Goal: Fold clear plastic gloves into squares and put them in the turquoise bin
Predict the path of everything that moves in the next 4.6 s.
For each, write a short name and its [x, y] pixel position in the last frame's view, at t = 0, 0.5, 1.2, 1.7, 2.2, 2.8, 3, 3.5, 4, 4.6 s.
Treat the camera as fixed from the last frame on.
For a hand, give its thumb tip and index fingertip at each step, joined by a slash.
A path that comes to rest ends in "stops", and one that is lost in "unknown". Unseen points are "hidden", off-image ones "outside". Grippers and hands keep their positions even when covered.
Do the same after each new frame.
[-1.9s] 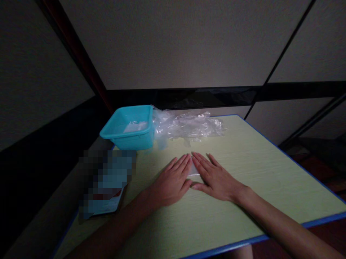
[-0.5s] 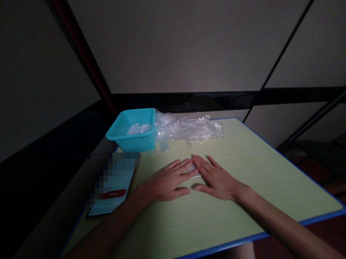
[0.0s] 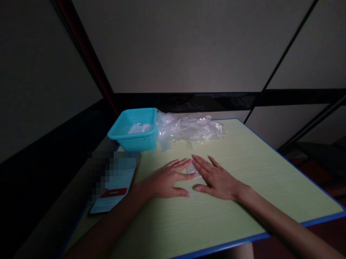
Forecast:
folded clear plastic glove: [193, 170] [193, 170] [195, 171] [196, 172] [200, 168] [195, 167] [196, 167] stops
left hand: [189, 199]/[197, 175] [196, 182]/[196, 159] [200, 183]/[196, 164] unknown
right hand: [195, 192]/[192, 162] [196, 187]/[194, 158] [195, 190]/[192, 162] [197, 189]/[193, 161] [131, 185]/[130, 169] [196, 175]/[196, 171] [203, 181]/[202, 174] [207, 176]/[206, 174] [206, 172]/[203, 172] [205, 163]/[203, 166]

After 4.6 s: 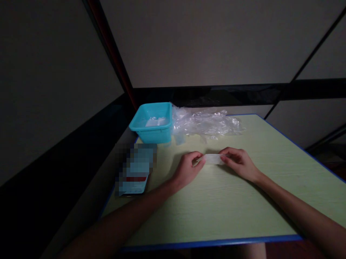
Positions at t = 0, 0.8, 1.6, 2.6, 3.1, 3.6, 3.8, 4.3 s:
folded clear plastic glove: [213, 159] [211, 157] [213, 154] [149, 115] [151, 116] [152, 111] [151, 112] [155, 123]
left hand: [205, 161]/[206, 163] [207, 157]/[205, 160] [202, 154]/[204, 149] [211, 164]/[209, 168] [204, 174]/[207, 171] [202, 169]/[205, 167] stops
right hand: [221, 158]/[219, 160] [215, 158]/[210, 150] [216, 154]/[215, 142] [154, 112]/[149, 107] [159, 110]/[152, 109] [158, 108]/[155, 109] [157, 109]/[156, 109] [162, 124]/[159, 125]

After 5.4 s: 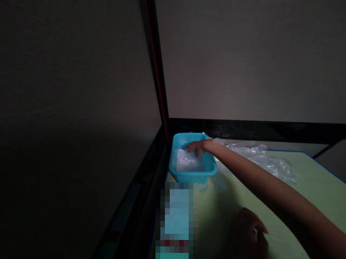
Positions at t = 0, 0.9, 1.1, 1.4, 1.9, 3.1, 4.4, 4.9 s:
clear plastic glove: hidden hidden hidden hidden [260, 164] [311, 191] [294, 252] outside
left hand: [257, 238]/[264, 237] [257, 236]/[264, 237] [256, 235]/[265, 236] [257, 233]/[267, 236] [257, 228]/[270, 236] [262, 220]/[241, 189] [259, 227]/[267, 218] outside
right hand: [185, 152]/[183, 149] [181, 150]/[181, 145] [194, 152]/[191, 144] [235, 153]/[228, 146] [261, 194]/[253, 189] [344, 195]/[334, 170] [311, 246]/[284, 218] [306, 236]/[295, 229]

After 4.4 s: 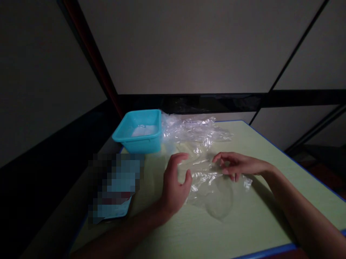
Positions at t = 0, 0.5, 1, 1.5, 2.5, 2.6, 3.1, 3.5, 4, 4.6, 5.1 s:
clear plastic glove: [208, 178] [202, 194] [201, 193] [201, 193] [200, 197] [200, 197] [202, 198] [213, 204] [215, 203] [215, 202] [213, 200]
left hand: [186, 169]/[189, 159] [224, 229]/[227, 213] [221, 237]/[229, 205] [223, 249]/[235, 215] [206, 199]/[206, 174] [206, 201]/[207, 175] [205, 202]/[208, 177] [220, 214]/[222, 185] [216, 212]/[213, 196] [219, 214]/[222, 186] [203, 182]/[202, 164]
right hand: [223, 174]/[213, 164] [217, 167]/[213, 165] [202, 174]/[189, 164] [203, 164]/[194, 153] [204, 174]/[193, 161] [204, 176]/[195, 158] [209, 167]/[205, 150] [201, 172]/[192, 151] [200, 188]/[186, 180] [203, 170]/[192, 160] [204, 168]/[194, 157]

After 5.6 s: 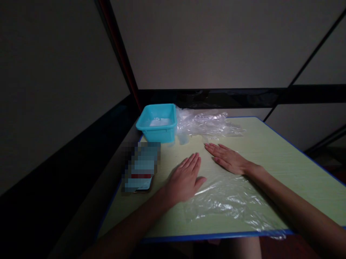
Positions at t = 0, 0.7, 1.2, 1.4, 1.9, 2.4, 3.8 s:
clear plastic glove: [221, 185] [221, 183] [219, 182] [219, 181] [220, 181] [221, 180] [219, 178]
left hand: [206, 179]/[201, 160] [202, 193]/[193, 161] [203, 197]/[192, 161] [204, 196]/[192, 161] [234, 187]/[216, 150] [248, 174]/[227, 151] [244, 214]/[223, 178]
right hand: [214, 159]/[205, 147] [216, 162]/[208, 146] [229, 169]/[224, 149] [231, 169]/[225, 149] [232, 167]/[226, 149] [232, 168]/[227, 150] [238, 196]/[234, 171]

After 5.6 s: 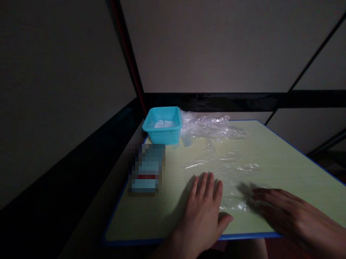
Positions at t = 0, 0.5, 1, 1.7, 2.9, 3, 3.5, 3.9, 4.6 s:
left hand: [237, 218]/[223, 182] [226, 218]/[222, 183] [226, 218]/[222, 185] [226, 220]/[223, 187] [222, 218]/[221, 186] [216, 212]/[216, 181] [296, 225]/[274, 187] [278, 215]/[257, 186] [215, 206]/[207, 180]
right hand: [266, 215]/[250, 207] [282, 223]/[259, 213] [249, 202]/[242, 174] [257, 205]/[250, 177] unknown

